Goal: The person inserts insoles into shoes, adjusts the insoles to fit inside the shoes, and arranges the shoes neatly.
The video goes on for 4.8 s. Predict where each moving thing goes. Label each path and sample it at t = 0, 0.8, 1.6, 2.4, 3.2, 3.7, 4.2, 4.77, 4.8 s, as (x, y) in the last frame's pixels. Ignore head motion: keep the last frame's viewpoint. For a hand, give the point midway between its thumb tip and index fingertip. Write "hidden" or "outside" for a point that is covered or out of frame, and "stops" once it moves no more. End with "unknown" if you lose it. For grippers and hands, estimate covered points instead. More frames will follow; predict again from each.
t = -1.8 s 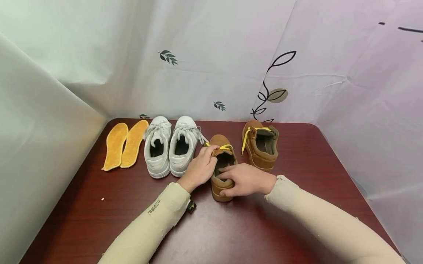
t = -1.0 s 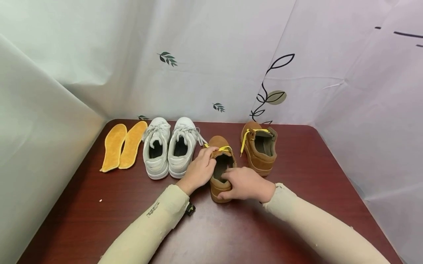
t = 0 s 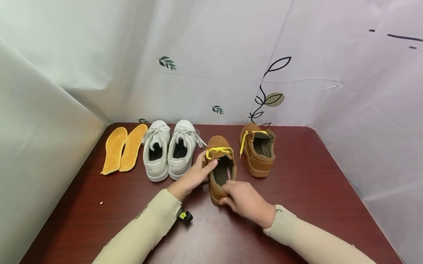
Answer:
brown shoe with yellow laces: (221, 168) (223, 164) (243, 142) (267, 130) (303, 120) (311, 126) (300, 140) (286, 149) (286, 149)
left hand: (210, 156) (208, 166) (227, 153) (251, 147) (261, 173) (242, 174) (231, 178) stops
right hand: (221, 204) (228, 203) (247, 179) (269, 168) (298, 157) (310, 158) (302, 166) (289, 169) (288, 169)

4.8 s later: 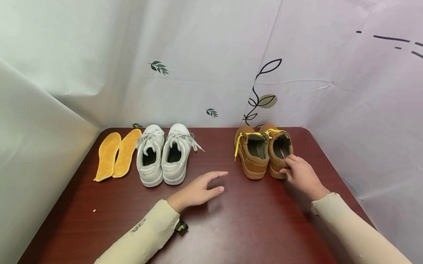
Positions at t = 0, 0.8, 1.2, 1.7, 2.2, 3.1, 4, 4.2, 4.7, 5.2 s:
left hand: (223, 183) (220, 185) (216, 185) (209, 182) (204, 179) (187, 179) (161, 164) (160, 165) (162, 168) (159, 161)
right hand: (282, 170) (280, 167) (277, 163) (261, 167) (237, 177) (209, 183) (170, 172) (164, 172) (164, 175) (169, 181)

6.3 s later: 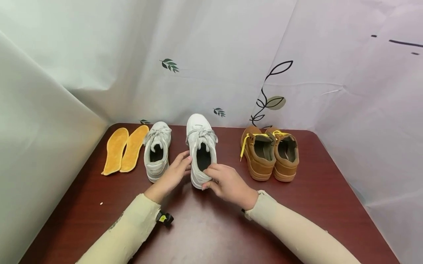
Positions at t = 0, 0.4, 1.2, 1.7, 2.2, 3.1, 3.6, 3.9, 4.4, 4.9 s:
white sneaker: (201, 150) (207, 158) (215, 169) stops
left hand: (186, 154) (189, 152) (203, 162) (207, 160) (209, 157) (208, 156) (208, 157) (209, 157) (200, 161) (155, 148)
right hand: (199, 186) (204, 196) (211, 203) (211, 200) (212, 187) (216, 160) (216, 159) stops

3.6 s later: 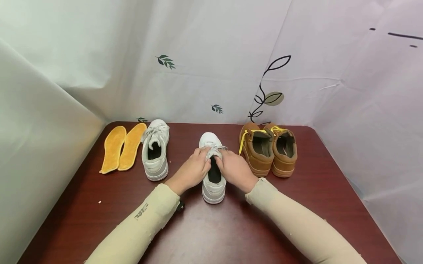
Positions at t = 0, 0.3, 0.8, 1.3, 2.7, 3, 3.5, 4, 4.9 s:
yellow insole: (131, 147) (131, 147) (131, 147) (131, 147) (132, 148) (130, 154) (129, 161) (130, 161) (130, 168)
left hand: (206, 154) (207, 155) (198, 159) (152, 146) (129, 165) (128, 173) (125, 168) (131, 158) (130, 166)

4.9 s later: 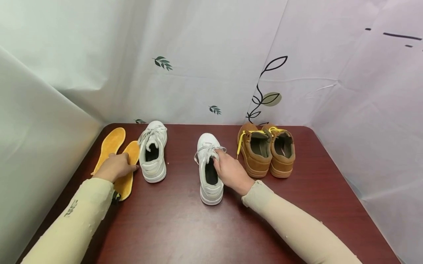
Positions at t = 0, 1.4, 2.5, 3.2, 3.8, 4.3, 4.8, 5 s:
white sneaker: (210, 168) (210, 168) (210, 165) (210, 164) (210, 160) stops
yellow insole: (128, 170) (145, 174) (204, 194) (211, 180) (217, 181) (213, 188) stops
left hand: (127, 168) (140, 168) (199, 189) (208, 182) (207, 176) (211, 179) (212, 180) (210, 177)

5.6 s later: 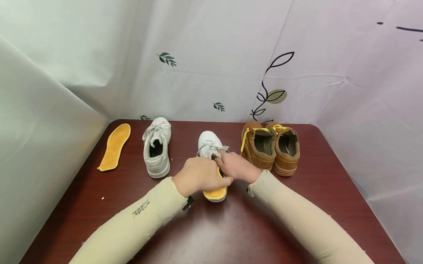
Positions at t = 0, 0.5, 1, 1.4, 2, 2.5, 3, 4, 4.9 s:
white sneaker: (211, 158) (212, 157) (213, 158) (212, 158) (213, 158) (212, 160) (211, 160) (212, 163) (212, 166)
yellow insole: (215, 183) (213, 185) (218, 173) (218, 174) (217, 168) (219, 171) (216, 170) stops
left hand: (218, 180) (214, 177) (217, 182) (211, 181) (212, 174) (214, 179) (216, 180) (215, 182) (197, 164)

